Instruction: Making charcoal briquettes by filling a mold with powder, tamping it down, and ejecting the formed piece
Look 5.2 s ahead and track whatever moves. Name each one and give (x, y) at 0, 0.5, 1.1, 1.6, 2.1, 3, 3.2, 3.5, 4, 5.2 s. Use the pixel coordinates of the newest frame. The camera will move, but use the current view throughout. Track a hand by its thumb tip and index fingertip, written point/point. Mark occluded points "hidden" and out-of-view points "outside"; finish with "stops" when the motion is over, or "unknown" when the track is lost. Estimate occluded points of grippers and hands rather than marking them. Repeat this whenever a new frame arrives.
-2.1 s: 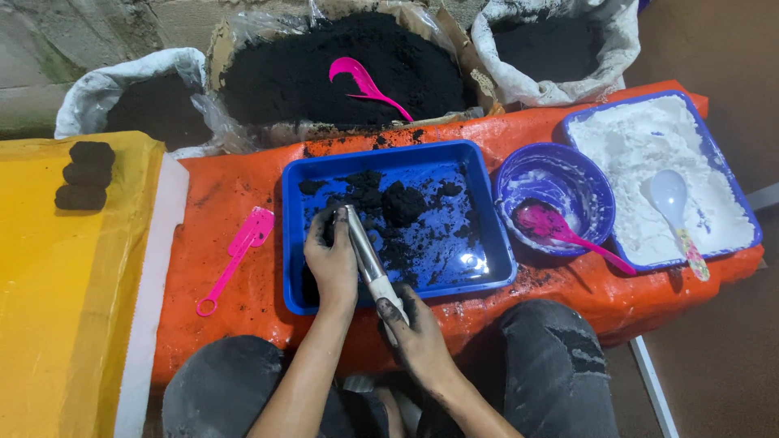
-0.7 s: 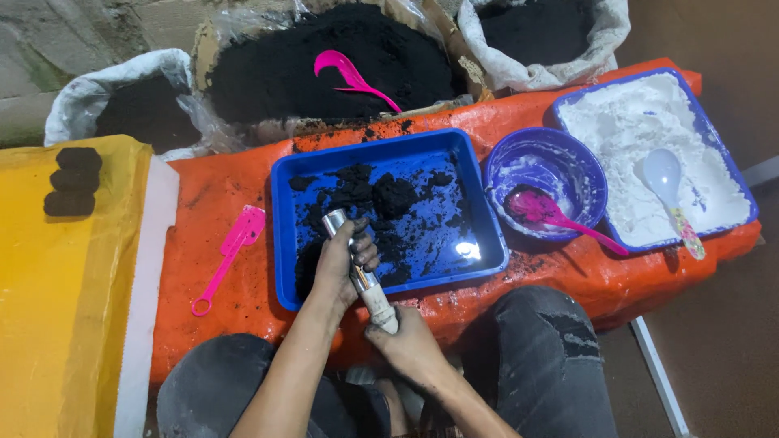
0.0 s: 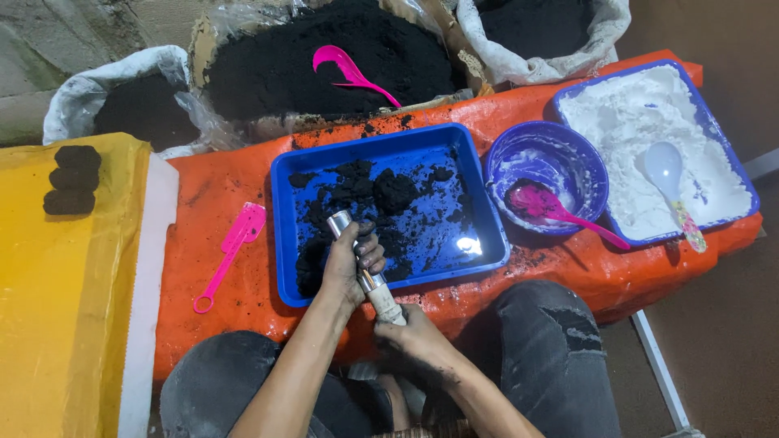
shiny metal tube mold: (357, 252) (372, 257) (366, 252) (369, 251) (364, 249) (362, 255) (353, 268) (390, 240) (404, 230) (401, 230)
wooden tamping dowel: (387, 307) (395, 303) (394, 301) (396, 300) (393, 297) (393, 304) (398, 317) (418, 298) (428, 293) (423, 292)
black charcoal briquette: hidden (349, 207) (339, 203) (342, 202) (338, 198) (333, 195) (308, 190) (315, 191) (330, 192) (335, 189)
left hand: (366, 226)/(368, 228) (388, 223)/(376, 247) (376, 220)/(373, 232) (332, 201)/(352, 200) (328, 195)/(349, 197) (316, 188)/(337, 192) (287, 178)/(298, 178) (292, 176)/(308, 168) (350, 195)/(338, 177) (338, 193)/(333, 177)
right hand: (376, 330)/(382, 325) (372, 312)/(380, 312) (373, 311)/(380, 305) (373, 312)/(386, 306) (369, 309)/(382, 302) (376, 297)/(373, 287) (374, 304)/(369, 295) (400, 264)/(393, 264) (409, 255)/(403, 263) (404, 256)/(401, 265)

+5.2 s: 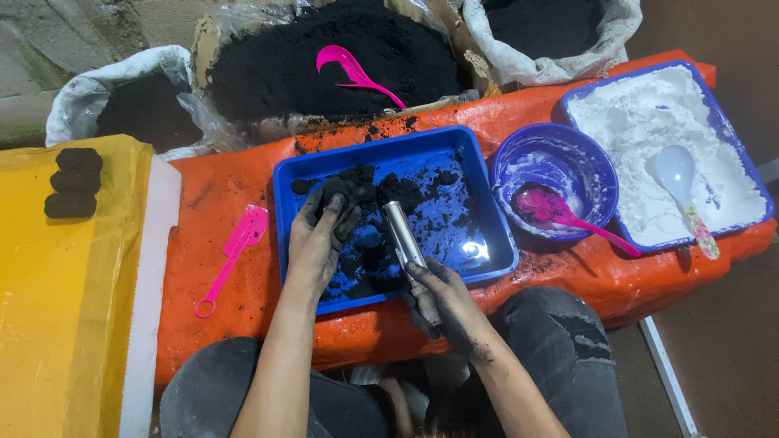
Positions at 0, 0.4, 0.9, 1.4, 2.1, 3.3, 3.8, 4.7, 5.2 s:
shiny metal tube mold: (404, 237) (404, 238) (402, 238) (402, 239) (395, 239) (395, 238) (397, 230) (363, 242) (310, 183)
wooden tamping dowel: (426, 301) (426, 301) (425, 301) (425, 302) (416, 296) (414, 295) (424, 289) (429, 252) (437, 185)
black charcoal briquette: (337, 195) (337, 198) (331, 192) (337, 198) (46, 225) (63, 228) stops
left hand: (340, 198)/(335, 182) (328, 195)/(332, 185) (317, 190)/(328, 183) (332, 195)/(334, 188) (82, 223)/(34, 215) (100, 230)/(27, 214) (193, 224)/(198, 207) (324, 241)/(345, 223) (328, 204)/(310, 191)
right hand: (407, 264)/(404, 272) (408, 264)/(404, 270) (406, 265)/(401, 270) (407, 265)/(404, 271) (400, 268)/(402, 276) (400, 266)/(403, 278) (401, 263)/(401, 261) (458, 286)/(450, 276) (462, 217)/(482, 213)

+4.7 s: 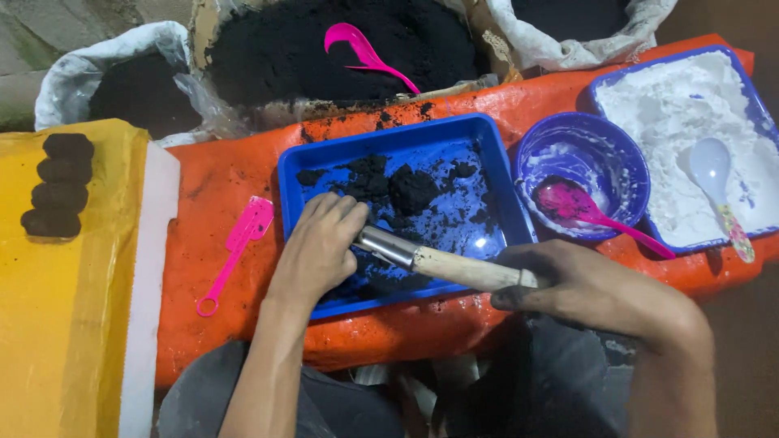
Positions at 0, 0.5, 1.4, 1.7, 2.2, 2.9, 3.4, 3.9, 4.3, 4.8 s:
shiny metal tube mold: (380, 243) (323, 180) (346, 200) (347, 202) (350, 204) (356, 211) (380, 224) stops
wooden tamping dowel: (477, 274) (487, 185) (418, 152) stops
left hand: (336, 242)/(360, 224) (343, 204)/(322, 189) (361, 225)/(354, 198) (362, 224)/(355, 206) (362, 226)/(356, 204) (380, 226)/(366, 197) (394, 239)/(391, 207) (402, 232)/(401, 211) (398, 235)/(394, 214) (399, 233)/(394, 215)
right hand: (492, 300)/(479, 286) (492, 219)/(513, 215) (412, 208)/(432, 184) (416, 200)/(429, 185) (417, 204)/(425, 196) (435, 172)/(439, 164) (409, 198)/(417, 160) (395, 230)/(391, 194) (416, 195)/(415, 170) (408, 203)/(404, 162)

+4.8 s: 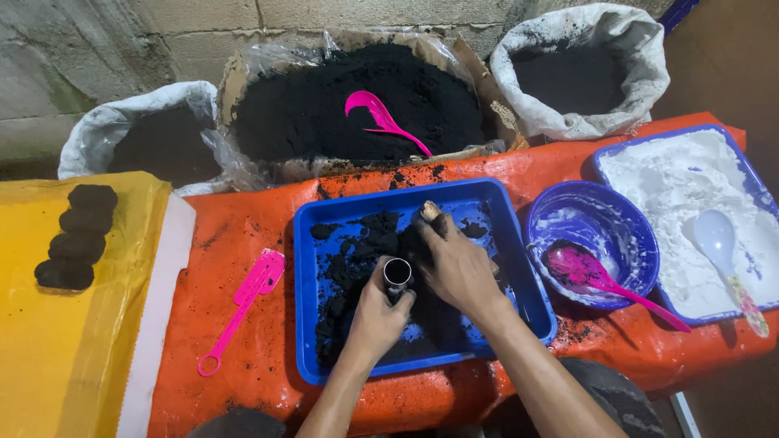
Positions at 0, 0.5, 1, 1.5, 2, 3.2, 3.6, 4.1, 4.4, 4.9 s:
right hand: (422, 264)/(418, 223) (433, 261)/(434, 234) (432, 257)/(437, 233) (428, 244)/(426, 225) (436, 244)/(428, 222) (411, 291)/(396, 266) (452, 275)/(442, 248) (433, 274)/(434, 247) (431, 270)/(435, 250) (426, 262)/(435, 247)

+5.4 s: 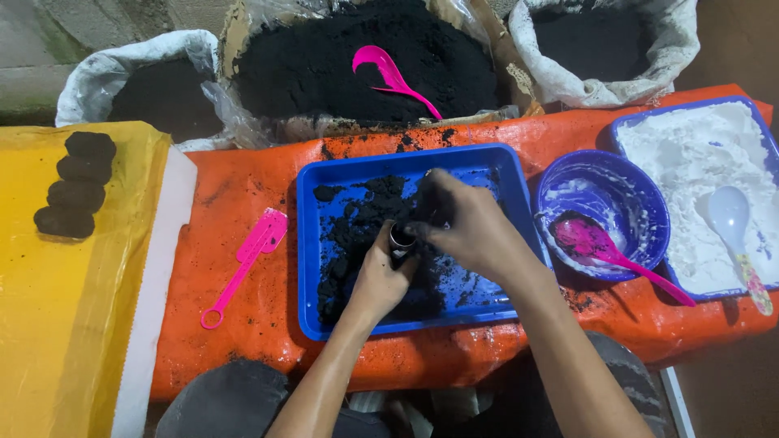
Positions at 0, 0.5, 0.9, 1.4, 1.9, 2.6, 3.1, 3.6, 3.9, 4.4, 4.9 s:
right hand: (412, 230)/(414, 198) (416, 235)/(407, 201) (443, 231)/(435, 205) (429, 271)/(430, 246) (434, 269)/(428, 264) (417, 230)/(416, 218) (422, 246)/(412, 212) (419, 233)/(424, 220) (430, 218)/(430, 212) (425, 239)/(416, 190) (424, 246)/(414, 226)

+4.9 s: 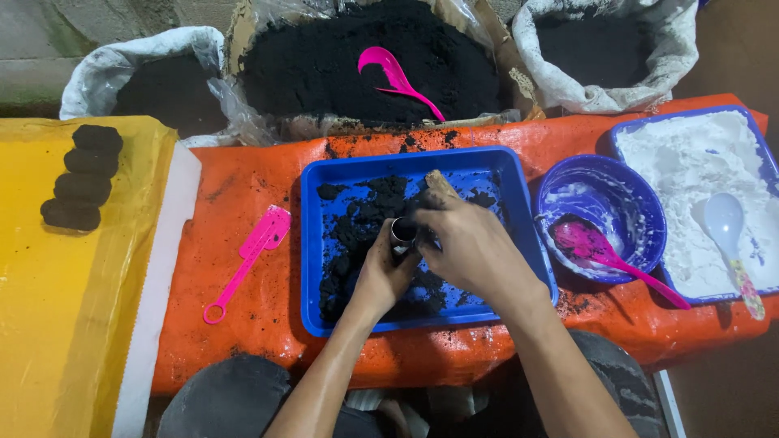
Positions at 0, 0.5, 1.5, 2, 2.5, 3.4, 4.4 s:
right hand: (426, 245)/(416, 225) (415, 251)/(414, 234) (418, 271)/(424, 264) (416, 236)/(394, 191) (438, 250)/(438, 221) (429, 244)/(434, 229) (434, 229)/(433, 219)

